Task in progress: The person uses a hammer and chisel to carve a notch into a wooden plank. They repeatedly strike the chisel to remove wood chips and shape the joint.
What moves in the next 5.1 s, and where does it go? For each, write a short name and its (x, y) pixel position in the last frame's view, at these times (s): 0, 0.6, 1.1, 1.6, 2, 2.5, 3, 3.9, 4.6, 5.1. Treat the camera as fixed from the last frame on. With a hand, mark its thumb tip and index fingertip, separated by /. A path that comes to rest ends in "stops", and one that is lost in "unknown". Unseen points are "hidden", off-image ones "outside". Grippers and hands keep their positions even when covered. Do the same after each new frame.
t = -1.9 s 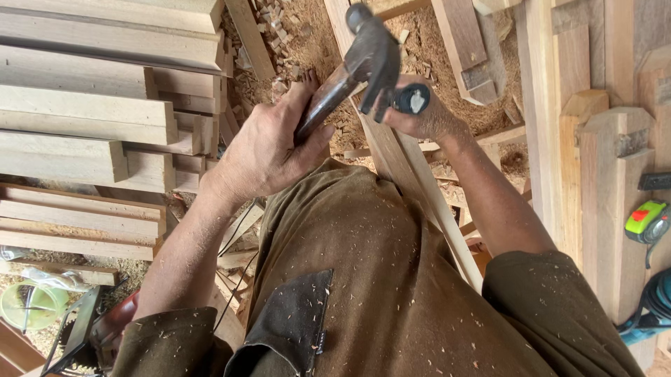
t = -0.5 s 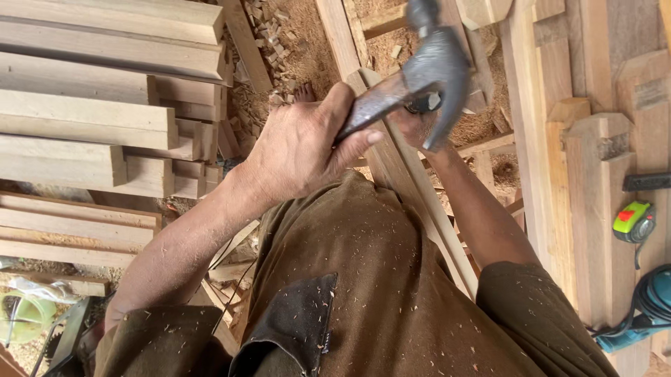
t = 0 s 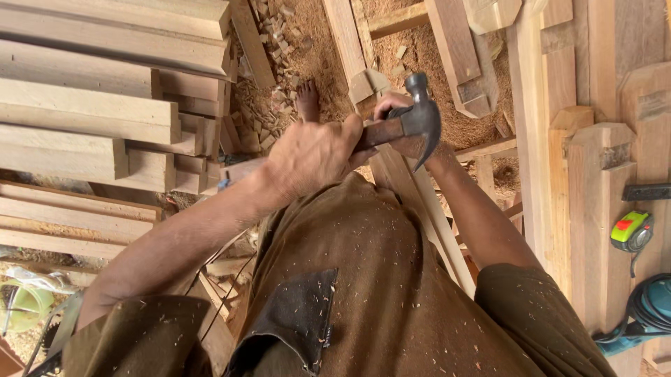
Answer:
claw hammer: (377, 133) (374, 104) (403, 135) (335, 103) (316, 112) (313, 120) (314, 125) (309, 130) (323, 146) (359, 191)
black-handled chisel: (396, 113) (448, 87) (403, 113) (442, 86) (393, 88) (413, 87) (387, 110) (418, 60) (419, 147) (413, 155)
left hand: (375, 144)/(350, 130) (369, 126)/(342, 123) (389, 149)/(355, 135) (341, 121)/(321, 128) (326, 129)/(310, 138) (325, 137)/(308, 147) (326, 141)/(312, 148) (320, 145)/(305, 154) (333, 164)/(314, 166) (360, 210)/(339, 200)
right hand: (369, 127)/(378, 119) (391, 109)/(398, 98) (371, 129)/(379, 114) (413, 73)/(418, 73) (383, 99)/(400, 92) (399, 98)/(411, 93) (383, 109)/(377, 99) (401, 71)/(416, 62) (420, 130)/(425, 130) (399, 143)/(409, 133)

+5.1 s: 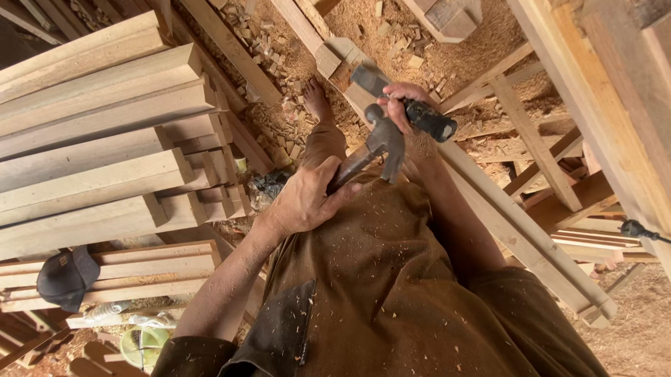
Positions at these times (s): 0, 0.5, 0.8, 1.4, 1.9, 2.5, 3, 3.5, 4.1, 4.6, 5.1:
claw hammer: (351, 168) (399, 181) (383, 139) (422, 171) (450, 207) (383, 126) (395, 141) (416, 157) (391, 145) (378, 128) (373, 135)
black-handled chisel: (407, 105) (406, 102) (397, 95) (401, 102) (400, 95) (386, 85) (389, 89) (387, 85) (388, 92) (374, 89) (367, 84)
left hand: (358, 189)/(335, 185) (396, 205)/(371, 180) (376, 162)/(352, 148) (391, 163)/(371, 152) (412, 191)/(397, 179) (366, 145)/(357, 127) (388, 152)/(376, 133) (392, 152)/(371, 129) (382, 167)/(356, 149) (375, 156)/(348, 138) (365, 152)/(340, 143)
right hand: (386, 98)/(391, 81) (386, 90)/(393, 73) (395, 99)/(402, 74) (377, 87)/(374, 60) (389, 82)/(372, 73) (381, 70)/(373, 66) (393, 73)/(379, 64) (376, 76)/(376, 58) (371, 82)/(376, 64) (370, 84)/(374, 64) (380, 113)/(364, 78)

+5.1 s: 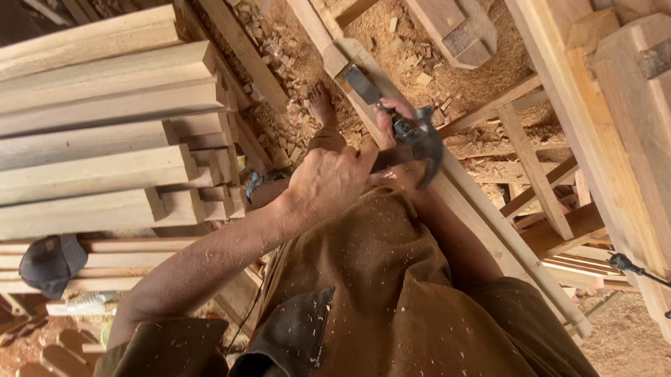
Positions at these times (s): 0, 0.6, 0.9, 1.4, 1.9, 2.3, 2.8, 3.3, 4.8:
claw hammer: (386, 158) (387, 162) (384, 171) (358, 168) (267, 128) (246, 127) (240, 95) (255, 87) (261, 120)
black-handled chisel: (385, 109) (381, 115) (383, 118) (378, 90) (385, 68) (372, 61) (370, 45) (368, 29) (399, 23)
left hand: (377, 173)/(353, 163) (366, 172)/(361, 156) (364, 179)/(365, 166) (348, 184)/(333, 175) (273, 154)/(258, 152) (251, 151)/(240, 150) (238, 135)/(224, 126) (258, 112)/(242, 112) (270, 140)/(271, 149)
right hand: (395, 138)/(383, 102) (381, 119)/(377, 93) (376, 111)/(385, 97) (361, 90)/(353, 66) (359, 57)/(366, 56) (347, 52)/(354, 52) (327, 47)/(339, 26) (323, 44)/(335, 28) (405, 8)/(403, 9)

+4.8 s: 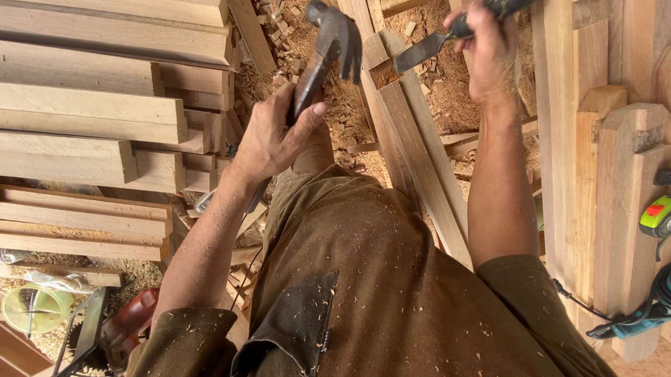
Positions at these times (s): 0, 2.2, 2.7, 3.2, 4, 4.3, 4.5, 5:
claw hammer: (309, 86) (310, 30) hidden hidden (361, 74) (358, 125) (347, 135) (322, 138)
black-handled chisel: (459, 28) (385, 49) (387, 53) (395, 65) (415, 68) (400, 111) (374, 123) (343, 125)
notched wooden plank: (425, 162) (425, 162) (425, 162) (425, 162) (425, 162) (425, 162) (425, 162) (474, 214)
left hand: (319, 110)/(305, 118) (308, 45)/(308, 35) unknown
right hand: (474, 16)/(464, 15) (349, 32)/(361, 36) (355, 37)/(366, 32) (352, 31)/(360, 33) (410, 56)/(384, 66) (389, 108)/(367, 107) (394, 160)/(421, 131) (440, 229)/(472, 191)

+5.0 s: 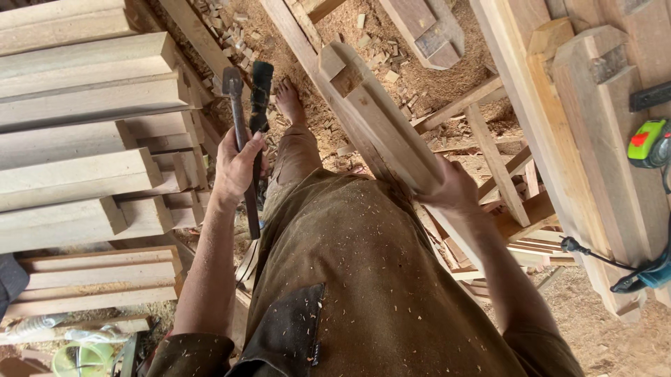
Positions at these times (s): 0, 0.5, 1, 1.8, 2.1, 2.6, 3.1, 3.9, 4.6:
claw hammer: (240, 134) (237, 135) (242, 125) (260, 113) (358, 143) (442, 179) (446, 155) (405, 174) (394, 156)
black-handled chisel: (259, 115) (255, 113) (261, 104) (288, 106) (378, 147) (474, 300) (400, 343) (338, 307) (429, 321)
notched wooden plank: (419, 173) (425, 162) (417, 152) (451, 189) (472, 215) (468, 228) (453, 204) (429, 205) (423, 196)
left hand: (258, 134)/(253, 141) (257, 133)/(252, 140) (263, 127)/(257, 134) (287, 120)/(285, 126) (361, 164)/(354, 163) (432, 196)/(435, 184) (421, 183)/(426, 167) (383, 177)/(402, 160) (374, 169)/(395, 157)
right hand: (408, 199)/(437, 152) (428, 176)/(429, 153) (363, 110)/(375, 79) (379, 138)/(399, 110) (419, 182)/(422, 160) (493, 309)/(488, 293) (421, 345)/(414, 337) (356, 304)/(352, 302) (447, 312)/(439, 313)

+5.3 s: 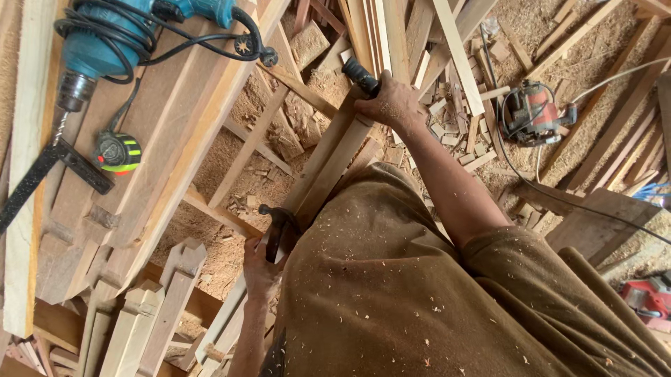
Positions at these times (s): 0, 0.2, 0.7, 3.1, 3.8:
claw hammer: (274, 239) (269, 236) (279, 158) (229, 55) (300, 151)
black-handled chisel: (372, 88) (406, 87) (404, 67) (366, 79) (376, 119)
left hand: (292, 257)/(272, 241) (284, 248)/(275, 238) (290, 171)/(276, 168) (339, 36)/(341, 35) (310, 161)/(303, 161)
right hand: (364, 107)/(381, 90) (383, 82)/(387, 75) (400, 52)/(405, 38) (368, 64)/(364, 67) (368, 114)/(368, 116)

